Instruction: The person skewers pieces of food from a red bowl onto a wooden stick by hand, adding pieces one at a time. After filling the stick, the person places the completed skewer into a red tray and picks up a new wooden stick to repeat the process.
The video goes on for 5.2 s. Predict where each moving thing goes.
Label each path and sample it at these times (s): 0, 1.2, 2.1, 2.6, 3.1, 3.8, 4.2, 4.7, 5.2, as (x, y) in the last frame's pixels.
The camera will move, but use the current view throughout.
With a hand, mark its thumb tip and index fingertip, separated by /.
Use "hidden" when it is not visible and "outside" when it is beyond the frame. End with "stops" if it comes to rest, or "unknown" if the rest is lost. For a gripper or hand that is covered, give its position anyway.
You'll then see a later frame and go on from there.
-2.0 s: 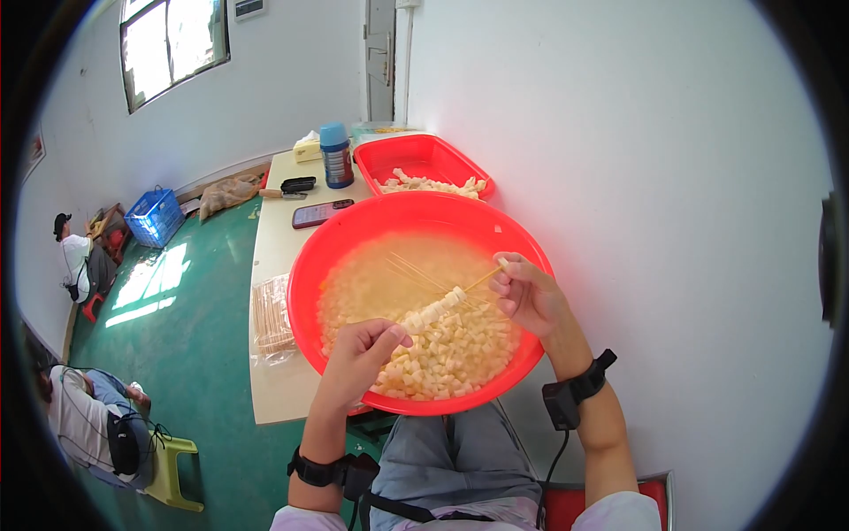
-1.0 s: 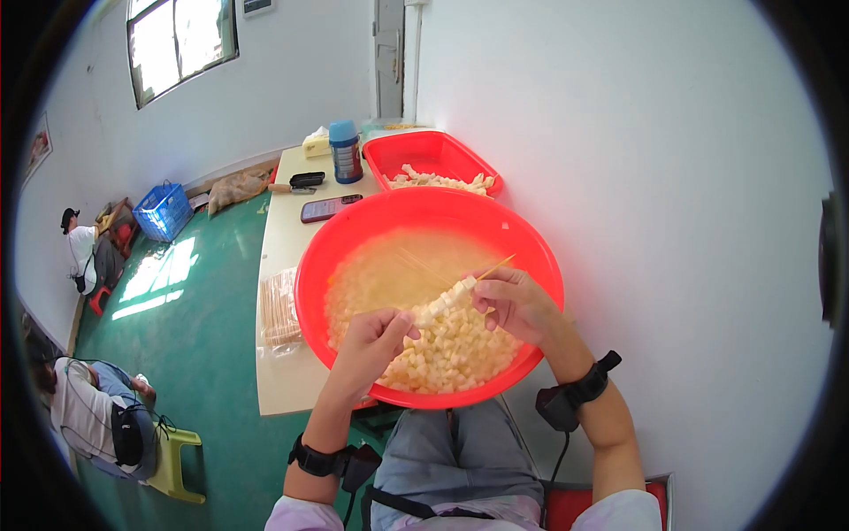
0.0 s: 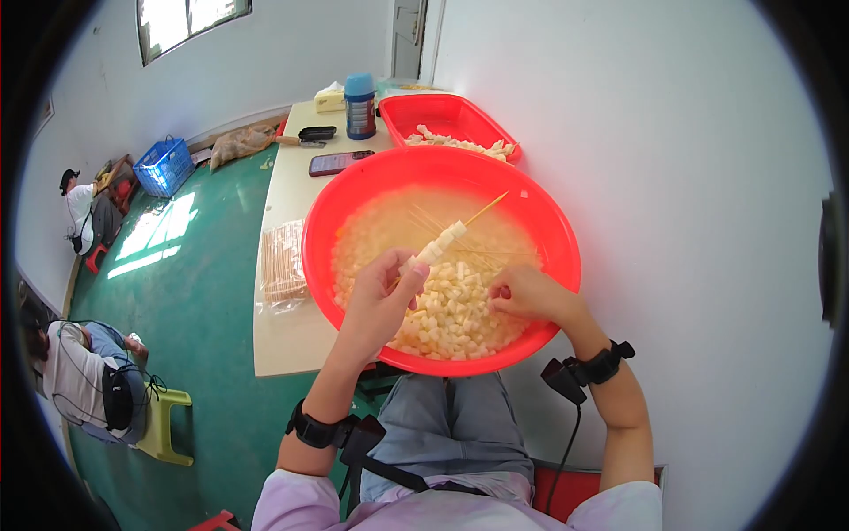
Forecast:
wooden skewer with food pieces: (444, 239) (455, 256) (455, 263) (454, 260) (443, 255) (450, 257) (443, 255) (449, 257) (385, 202)
pale food cube: (459, 228) (469, 250) (469, 257) (468, 253) (458, 248) (466, 247) (457, 246) hidden hidden
pale food cube: hidden (524, 225) (516, 235) (514, 229) (507, 221) (512, 219) (503, 218) (472, 243) (395, 179)
left hand: (424, 265)/(428, 268) (429, 270)/(430, 274) (434, 274)/(432, 272) (429, 273)/(426, 269) (420, 268)/(422, 265) (432, 269)/(438, 277) (424, 270)/(427, 267) (432, 270)/(427, 263) (373, 238)/(387, 232)
right hand: (498, 304)/(499, 299) (534, 227)/(517, 218) (526, 241)/(516, 231) (521, 233)/(508, 229) (518, 228)/(502, 220) (520, 227)/(508, 219) (516, 224)/(500, 220) (485, 246)/(473, 249) (477, 303)/(490, 304)

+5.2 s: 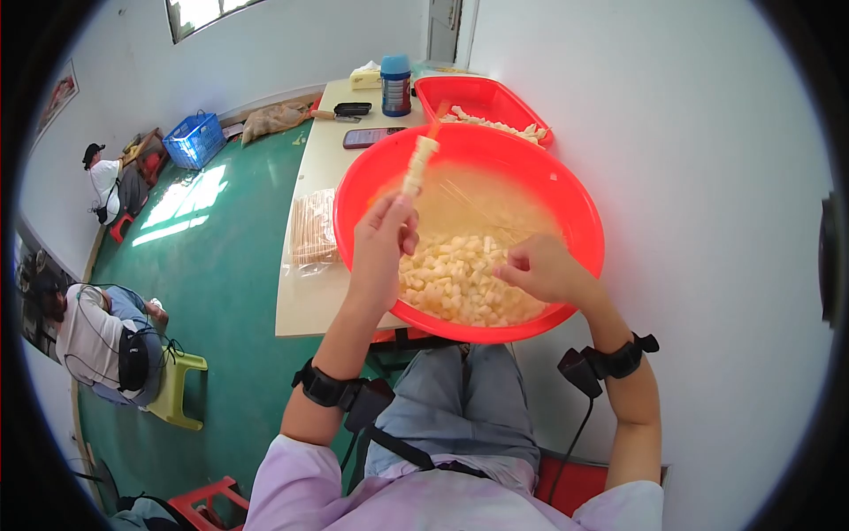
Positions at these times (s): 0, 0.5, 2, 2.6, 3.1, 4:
wooden skewer with food pieces: (418, 166) (375, 157) (434, 187) (460, 214) (466, 227) (469, 229)
pale food cube: (428, 145) (375, 133) (445, 173) (472, 206) (479, 219) (482, 223)
left hand: (405, 199)/(419, 195) (371, 183)/(386, 181) (424, 201)/(433, 204) (448, 221)/(453, 228) (453, 232)/(456, 237) (456, 235)/(458, 239)
right hand: (501, 273)/(514, 275) (458, 310)/(442, 288) (494, 249)/(490, 244) (528, 211)/(512, 202) (542, 201)/(517, 197) (540, 205)/(524, 200)

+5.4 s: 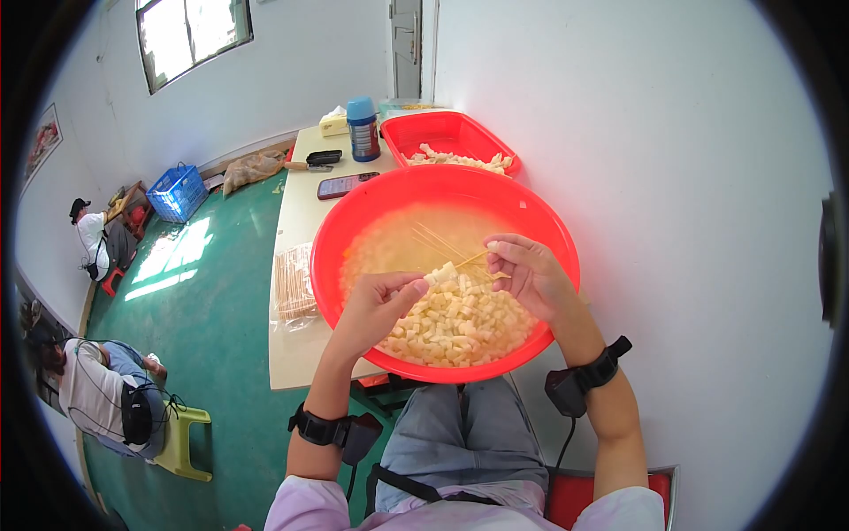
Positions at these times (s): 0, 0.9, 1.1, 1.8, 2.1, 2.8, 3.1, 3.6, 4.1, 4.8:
wooden skewer with food pieces: (436, 277) (441, 277) (440, 277) (469, 271) (461, 277) (393, 238) (405, 246) (414, 255) (436, 271) (447, 281)
pale food cube: (492, 247) (488, 251) (487, 250) (487, 257) (477, 265) (397, 217) (413, 229) (423, 240) (446, 259) (458, 272)
left hand: (424, 284)/(428, 283) (429, 285)/(428, 278) (427, 282)/(436, 284) (454, 281)/(471, 288) (448, 283)/(461, 285) (391, 259)/(396, 250) (400, 263)/(413, 258) (407, 265)/(422, 265) (427, 280)/(436, 285) (438, 290)/(444, 298)
right hand: (505, 246)/(490, 243) (496, 252)/(486, 246) (496, 250)/(485, 243) (497, 256)/(488, 256) (490, 262)/(478, 260) (462, 317)/(448, 301) (469, 312)/(462, 303) (461, 309)/(459, 299) (493, 244)/(480, 241) (505, 239)/(483, 242)

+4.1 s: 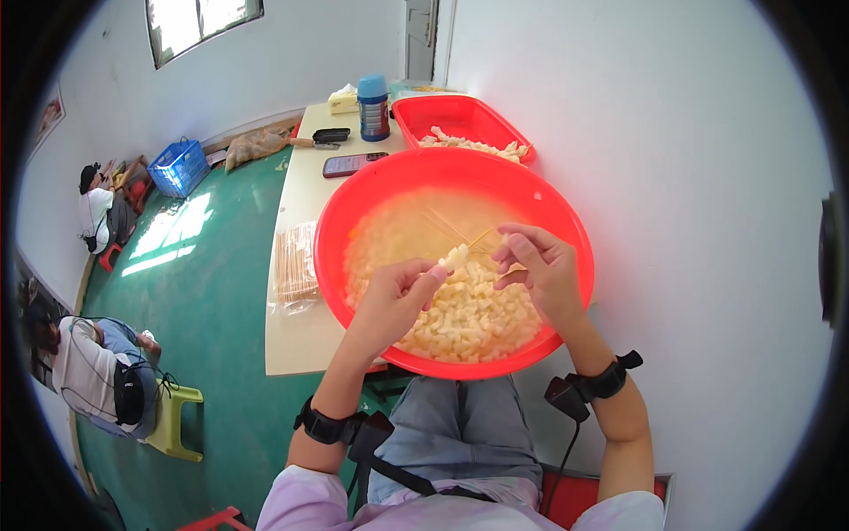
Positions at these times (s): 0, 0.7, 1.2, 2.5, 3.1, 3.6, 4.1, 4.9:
wooden skewer with food pieces: (451, 262) (463, 273) (465, 275) (466, 281) (449, 276) (454, 277) (457, 274) (478, 279)
pale food cube: (463, 250) (476, 264) (478, 266) hidden hidden hidden hidden hidden
pale food cube: (507, 239) (511, 242) (515, 241) (509, 248) (506, 243) (506, 240) (505, 237) (502, 265)
left hand: (442, 271)/(450, 276) (454, 283)/(458, 291) (454, 282)/(463, 288) (452, 292)/(463, 291) (439, 285)/(438, 286) (446, 283)/(451, 300) (449, 282)/(449, 302) (469, 283)/(479, 293)
right hand: (515, 237)/(500, 232) (528, 233)/(504, 234) (532, 231)/(503, 233) (521, 245)/(502, 245) (516, 239)/(510, 235) (513, 239)/(511, 238) (510, 236)/(504, 239) (514, 265)/(500, 259)

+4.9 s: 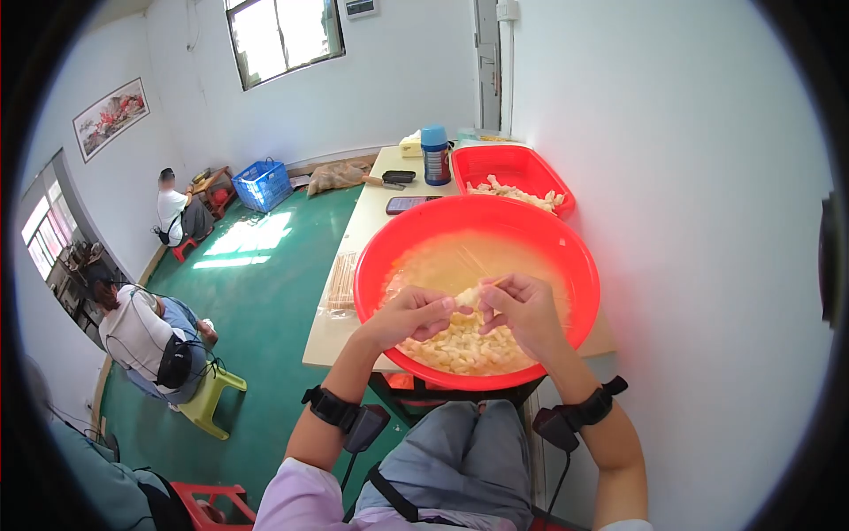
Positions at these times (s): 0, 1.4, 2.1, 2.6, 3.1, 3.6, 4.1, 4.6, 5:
wooden skewer with food pieces: (463, 300) (352, 236) (346, 237) (358, 238) (425, 246) (433, 266) (443, 275) (445, 279) (447, 281)
pale food cube: (479, 289) (350, 223) (344, 222) (355, 223) (430, 230) (442, 254) (453, 265) (455, 269) (458, 272)
left hand: (450, 300)/(467, 313) (356, 247)/(365, 242) (342, 248)/(360, 246) (358, 247)/(374, 247) (420, 262)/(423, 257) (427, 280)/(428, 279) (433, 286)/(434, 287) (436, 289)/(436, 292) (438, 293)/(438, 293)
right hand: (486, 290)/(481, 285) (418, 286)/(434, 279) (397, 312)/(403, 301) (468, 343)/(459, 322) (486, 315)/(482, 308) (500, 293)/(500, 285) (497, 305)/(492, 295) (498, 315)/(491, 308) (505, 305)/(501, 298)

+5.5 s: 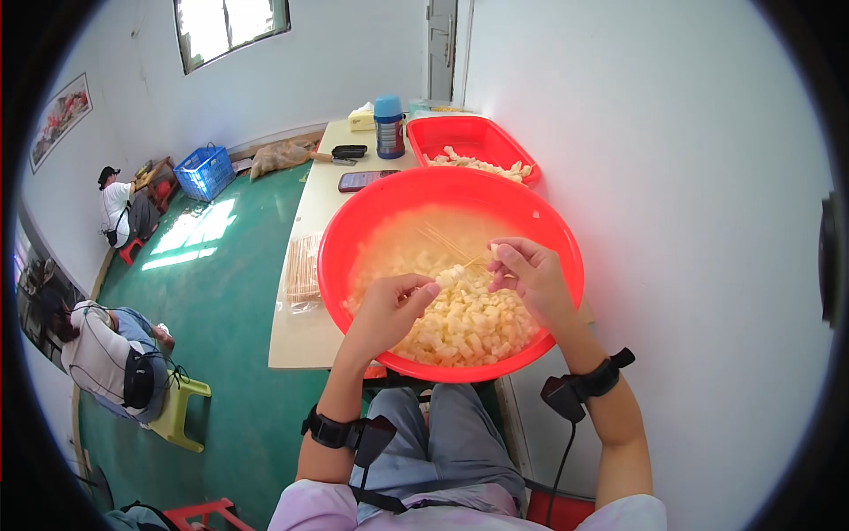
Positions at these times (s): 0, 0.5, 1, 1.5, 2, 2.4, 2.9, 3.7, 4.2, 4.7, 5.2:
wooden skewer with food pieces: (447, 279) (453, 285) (454, 286) (453, 284) (451, 279) (453, 285) (456, 276) (471, 278) (464, 275) (442, 261) (439, 258)
pale food cube: (459, 271) (465, 277) (466, 278) (466, 277) (465, 272) (465, 277) (468, 268) (482, 270) hidden hidden hidden
pale food cube: (495, 248) (491, 258) (492, 259) (487, 258) (489, 258) (487, 264) (488, 255) (502, 251) (485, 261) (456, 246) (453, 242)
left hand: (435, 289)/(433, 291) (442, 296)/(439, 299) (442, 296)/(439, 301) (441, 296)/(438, 299) (441, 293)/(432, 282) (444, 301)/(443, 301) (449, 296)/(449, 288) (461, 290)/(461, 292) (451, 284)/(448, 277) (435, 275)/(435, 274) (436, 274)/(430, 272)
right hand: (505, 247)/(491, 249) (507, 253)/(487, 258) (506, 256)/(487, 258) (493, 267)/(486, 253) (499, 257)/(488, 254) (495, 264)/(485, 258) (495, 265)/(481, 256) (508, 257)/(499, 254) (492, 261)/(481, 262) (480, 293)/(481, 295) (498, 280)/(501, 279)

